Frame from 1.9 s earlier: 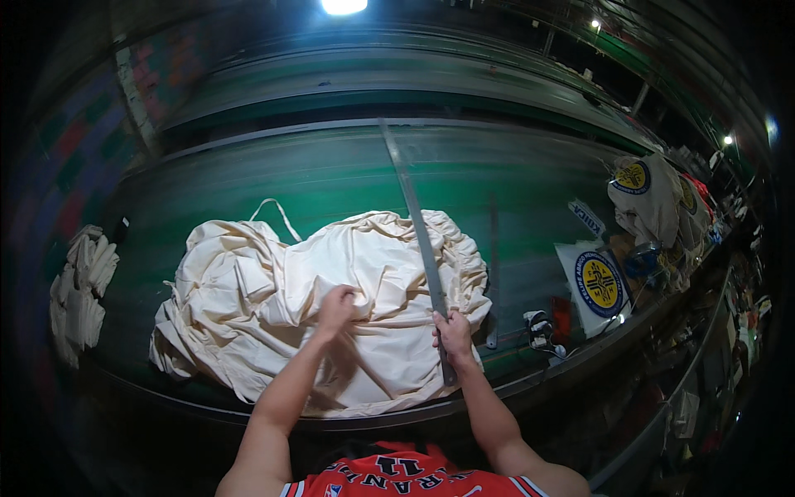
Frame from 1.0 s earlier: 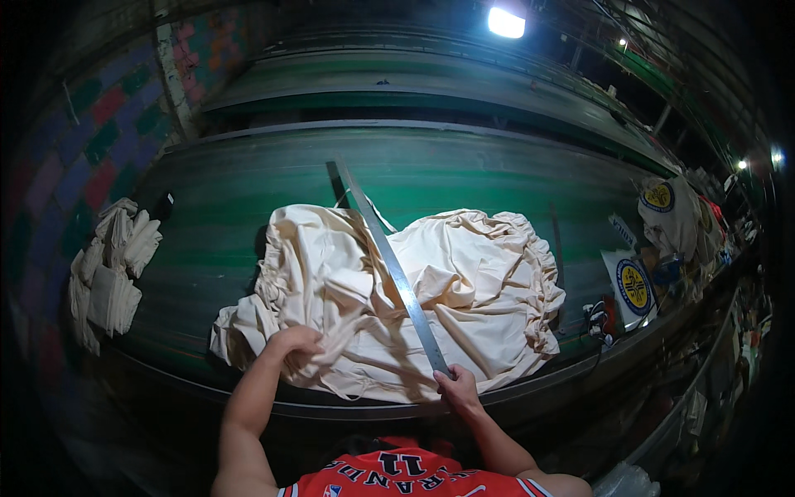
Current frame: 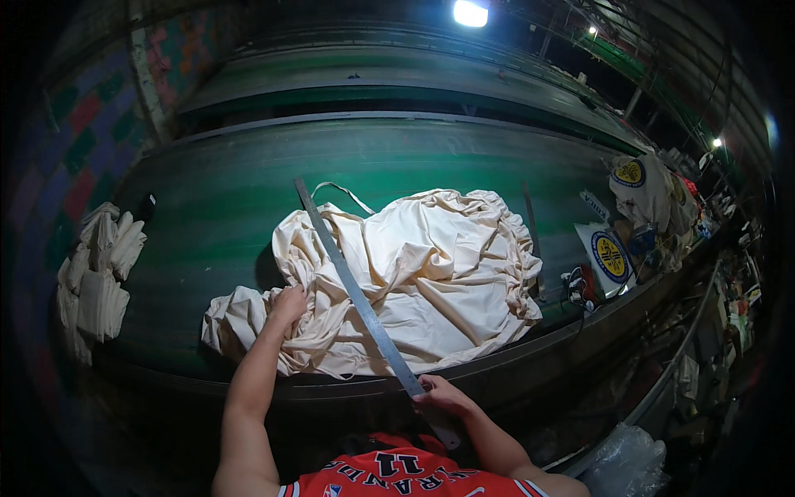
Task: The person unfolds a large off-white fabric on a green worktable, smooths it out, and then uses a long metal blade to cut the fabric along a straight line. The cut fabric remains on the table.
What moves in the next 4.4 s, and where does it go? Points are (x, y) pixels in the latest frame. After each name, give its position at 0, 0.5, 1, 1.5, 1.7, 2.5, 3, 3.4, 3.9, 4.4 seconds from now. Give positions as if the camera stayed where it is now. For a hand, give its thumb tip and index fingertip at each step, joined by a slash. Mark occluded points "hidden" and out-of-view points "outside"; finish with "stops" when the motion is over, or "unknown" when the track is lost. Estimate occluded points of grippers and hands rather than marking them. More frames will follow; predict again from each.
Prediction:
large off-white fabric with ties: (383, 283) (384, 285) (378, 281) (383, 287) (386, 290) (380, 278) (355, 259) (372, 279) (375, 279) (389, 283)
long steel ruler: (365, 308) (370, 318) (359, 302) (373, 320) (382, 334) (381, 323) (369, 299) (375, 302) (440, 343) (475, 361)
left hand: (304, 297)/(301, 293) (289, 303)/(288, 288) (279, 253)/(258, 235) (309, 252)/(310, 251) (295, 239)/(292, 231) (293, 165)/(293, 161) (260, 149)/(271, 147) (313, 299)/(321, 287) (309, 283)/(306, 271) (386, 307)/(386, 291)
right hand: (411, 393)/(411, 388) (409, 380)/(406, 377) (401, 372)/(399, 376) (427, 420)/(427, 421) (446, 442)/(445, 443) (431, 416)/(438, 428) (392, 373)/(396, 389) (418, 383)/(427, 393) (513, 422)/(524, 433) (541, 451)/(551, 463)

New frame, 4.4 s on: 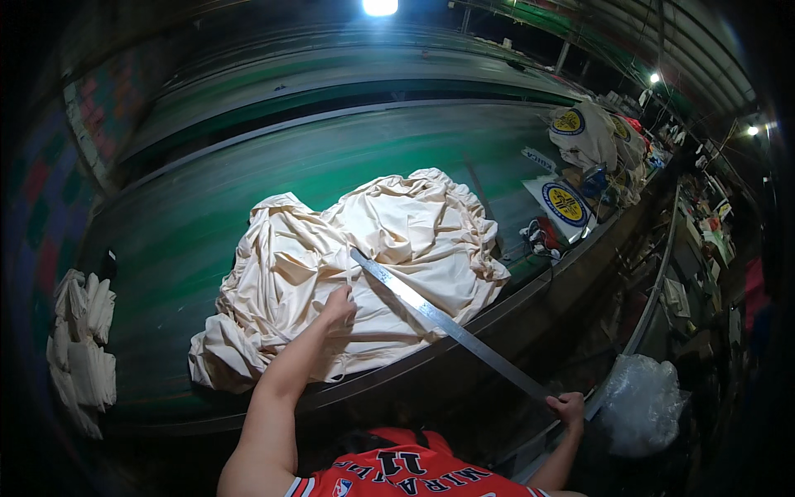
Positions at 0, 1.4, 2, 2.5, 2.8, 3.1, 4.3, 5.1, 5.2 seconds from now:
large off-white fabric with ties: (354, 278) (348, 272) (340, 269) (337, 272) (336, 273) (333, 273) (324, 272) (335, 265) (337, 262)
long steel ruler: (457, 333) (440, 322) (366, 256) (369, 280) (370, 285) (350, 275) (324, 260) (330, 250) (333, 241)
left hand: (356, 302)/(353, 288) (219, 173)/(222, 159) (301, 273)/(305, 254) (250, 260)/(248, 241) (239, 227)/(234, 200) (243, 209)/(238, 180) (332, 325)/(323, 316) (355, 309)/(350, 314) (352, 303)/(347, 304)
right hand: (549, 401)/(563, 409) (521, 383)/(533, 394) (408, 331)/(413, 345) (438, 377)/(443, 383) (445, 386)/(450, 392) (423, 376)/(427, 385) (333, 287)/(330, 290) (366, 345)/(368, 350) (370, 336)/(372, 342)

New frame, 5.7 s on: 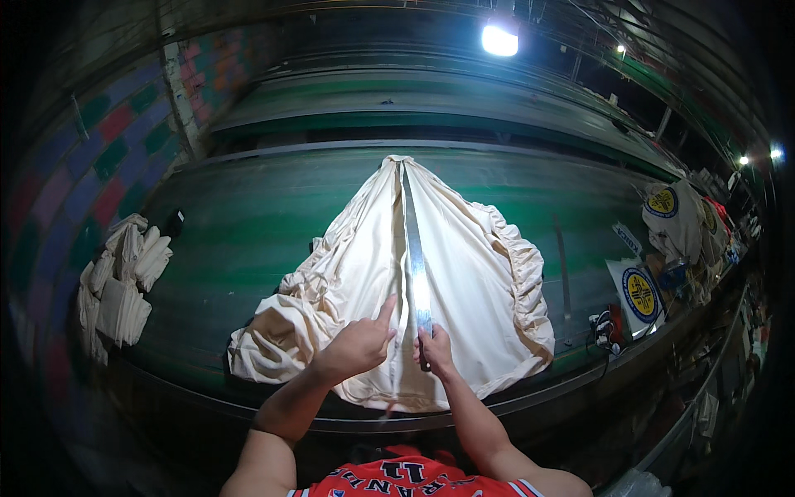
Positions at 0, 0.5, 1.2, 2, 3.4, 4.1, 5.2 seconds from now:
large off-white fabric with ties: (400, 292) (403, 290) (400, 291) (384, 290) (350, 269) (369, 277) (371, 278)
long steel ruler: (416, 256) (428, 276) (393, 296) (378, 302) (329, 253) (330, 265) (314, 288)
left hand: (391, 336)/(391, 302) (351, 365)/(349, 366) (304, 281)/(298, 274) (271, 225)/(272, 228) (200, 236)/(185, 226) (246, 310)/(244, 308) (233, 295)/(229, 293)
right hand: (422, 328)/(421, 335) (440, 385)/(442, 392) (411, 399)/(407, 406) (379, 379)/(381, 382) (336, 304)/(339, 302) (353, 364)/(354, 357) (350, 375)/(348, 372)

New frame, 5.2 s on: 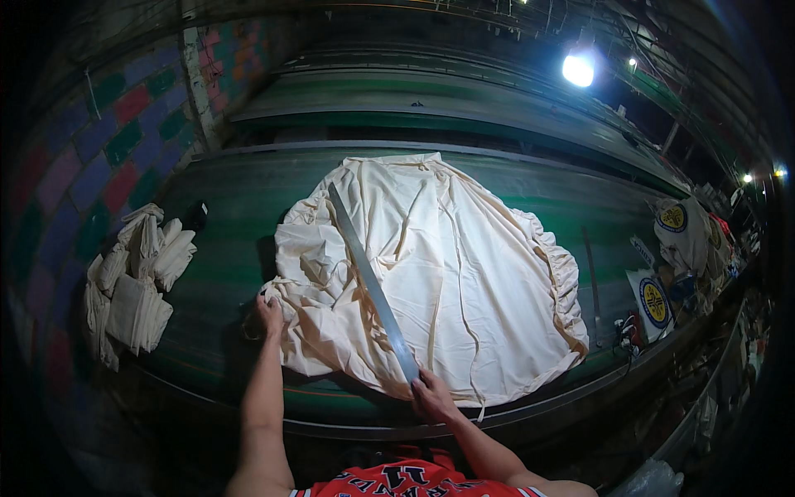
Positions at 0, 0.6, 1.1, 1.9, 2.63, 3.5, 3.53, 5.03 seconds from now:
large off-white fabric with ties: (420, 281) (400, 270) (400, 272) (396, 272) (422, 276) (433, 280) (434, 280) (446, 278)
long steel ruler: (375, 292) (345, 239) (340, 240) (370, 258) (458, 255) (462, 254) (464, 256) (489, 295)
left hand: (271, 296)/(266, 295) (223, 281)/(210, 272) (302, 323)/(285, 320) (357, 369)/(358, 363) (457, 401)/(453, 401) (476, 392)/(478, 384) (472, 386)/(475, 380) (484, 351)/(489, 352)
right hand: (415, 380)/(410, 377) (364, 296)/(362, 301) (359, 303)/(359, 304) (396, 338)/(393, 325) (471, 329)/(467, 316) (476, 322)/(471, 313) (479, 328)/(473, 318) (497, 377)/(495, 367)

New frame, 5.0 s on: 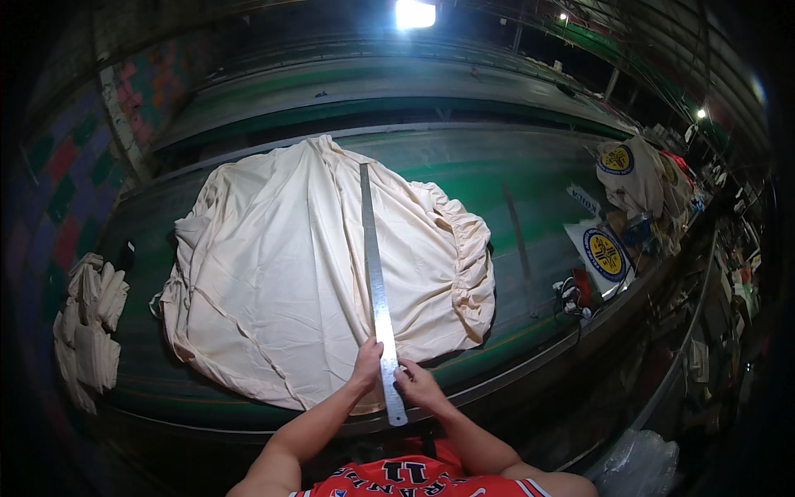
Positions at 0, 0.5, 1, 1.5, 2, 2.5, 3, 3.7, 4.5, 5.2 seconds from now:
large off-white fabric with ties: (325, 273) (331, 267) (329, 267) (336, 259) (327, 270) (318, 277) (317, 278) (322, 279) (338, 259) (343, 259)
long steel ruler: (376, 283) (392, 269) (391, 262) (402, 219) (384, 277) (368, 329) (343, 331) (358, 343) (442, 226) (442, 257)
left hand: (383, 343)/(390, 344) (399, 336)/(407, 338) (396, 328)/(402, 328) (399, 252)/(405, 252) (377, 350)/(383, 351) (343, 445)/(349, 439) (309, 451)/(315, 447) (313, 447)/(320, 444) (429, 264)/(436, 265) (427, 303)/(433, 304)
right hand: (399, 371)/(398, 360) (452, 249)/(457, 243) (446, 249)/(446, 245) (466, 235)/(465, 229) (470, 241)/(470, 243) (451, 244)/(453, 243) (449, 247)/(451, 244) (469, 239)/(468, 237) (471, 252)/(476, 235) (465, 285)/(466, 273)

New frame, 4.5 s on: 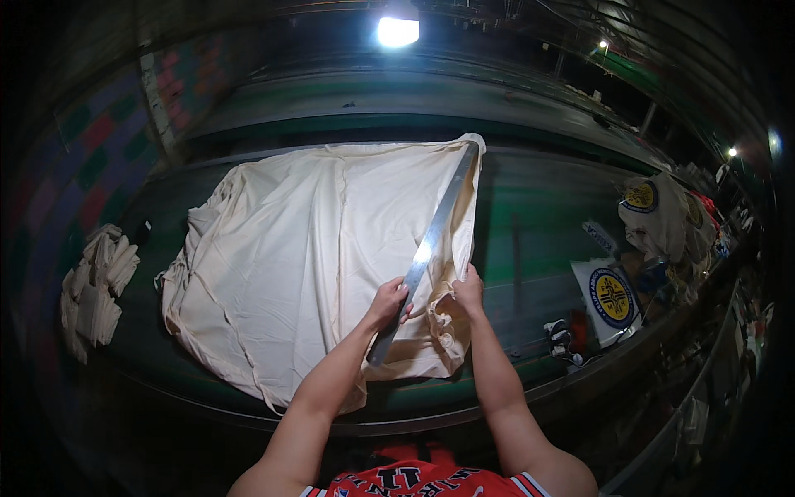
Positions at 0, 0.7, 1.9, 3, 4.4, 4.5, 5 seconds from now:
long steel ruler: (426, 248) (425, 280) (359, 293) (372, 222) (371, 296) stops
left hand: (406, 286)/(415, 287) (401, 323)/(408, 326) (349, 364)/(356, 367) (369, 253)/(373, 258) (356, 362)/(361, 364) stops
right hand: (457, 279)/(467, 262) (448, 312)/(452, 300) (434, 334)/(435, 321) (436, 336)/(438, 329) (466, 359)/(464, 351) (438, 368)/(433, 355) (417, 401)/(414, 398)

